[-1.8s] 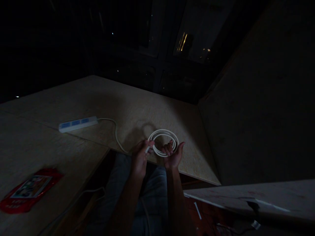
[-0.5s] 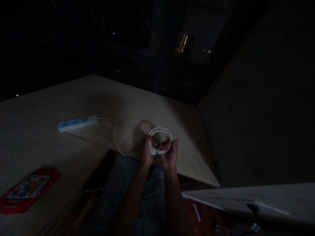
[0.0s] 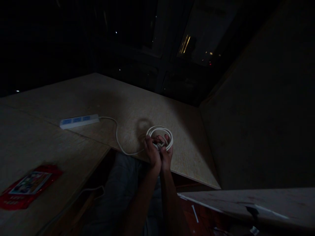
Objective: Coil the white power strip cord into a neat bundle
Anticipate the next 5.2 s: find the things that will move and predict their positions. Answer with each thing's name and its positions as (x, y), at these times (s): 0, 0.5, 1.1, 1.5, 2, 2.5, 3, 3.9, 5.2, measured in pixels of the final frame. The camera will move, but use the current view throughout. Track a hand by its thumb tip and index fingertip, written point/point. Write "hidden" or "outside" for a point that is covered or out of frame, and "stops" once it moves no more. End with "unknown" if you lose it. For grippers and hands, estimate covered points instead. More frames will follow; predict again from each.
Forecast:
white power strip with cord: (159, 138) (164, 138) (176, 134) (168, 139) (173, 157) (164, 155) (159, 154) (159, 151) (161, 148)
left hand: (148, 136)/(153, 140) (153, 148)/(151, 145) (137, 158)/(137, 158) (143, 155)/(144, 153) (155, 154)/(155, 151) (155, 148)/(158, 150) unknown
right hand: (164, 146)/(165, 137) (174, 136)/(171, 136) (182, 131)/(182, 133) (171, 132)/(172, 133) (168, 148)/(164, 151) (155, 155)/(156, 154) (156, 152)/(152, 144) (164, 143)/(164, 139) (169, 142)/(160, 142)

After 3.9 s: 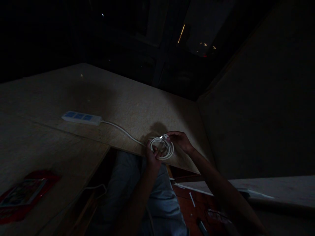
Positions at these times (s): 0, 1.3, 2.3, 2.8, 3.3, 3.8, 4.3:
white power strip with cord: (162, 148) (164, 145) (171, 151) (170, 151) (163, 147) (156, 142) (160, 140)
right hand: (167, 139)/(167, 136) (172, 138)/(162, 138) (177, 138)/(177, 144) (168, 144)/(170, 145) (156, 141)/(160, 141) (157, 130)/(154, 130) (170, 136)/(167, 133)

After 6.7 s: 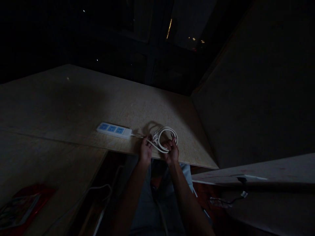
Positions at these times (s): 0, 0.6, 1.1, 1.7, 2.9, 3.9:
white power strip with cord: (166, 140) (158, 145) (157, 139) (159, 138) stops
right hand: (174, 136)/(172, 141) (161, 137)/(162, 139) (154, 135)/(158, 134) (158, 131)/(161, 132) (166, 132)/(167, 135) (167, 133)/(166, 137)

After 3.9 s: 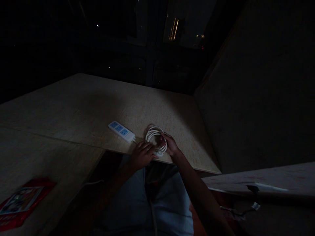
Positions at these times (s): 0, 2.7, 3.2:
white power strip with cord: (156, 140) (171, 143) (194, 144)
left hand: (156, 156)/(157, 148) (158, 135)/(154, 126) (184, 136)/(182, 129)
right hand: (161, 133)/(162, 138) (183, 144)/(179, 143) (206, 147)/(204, 145)

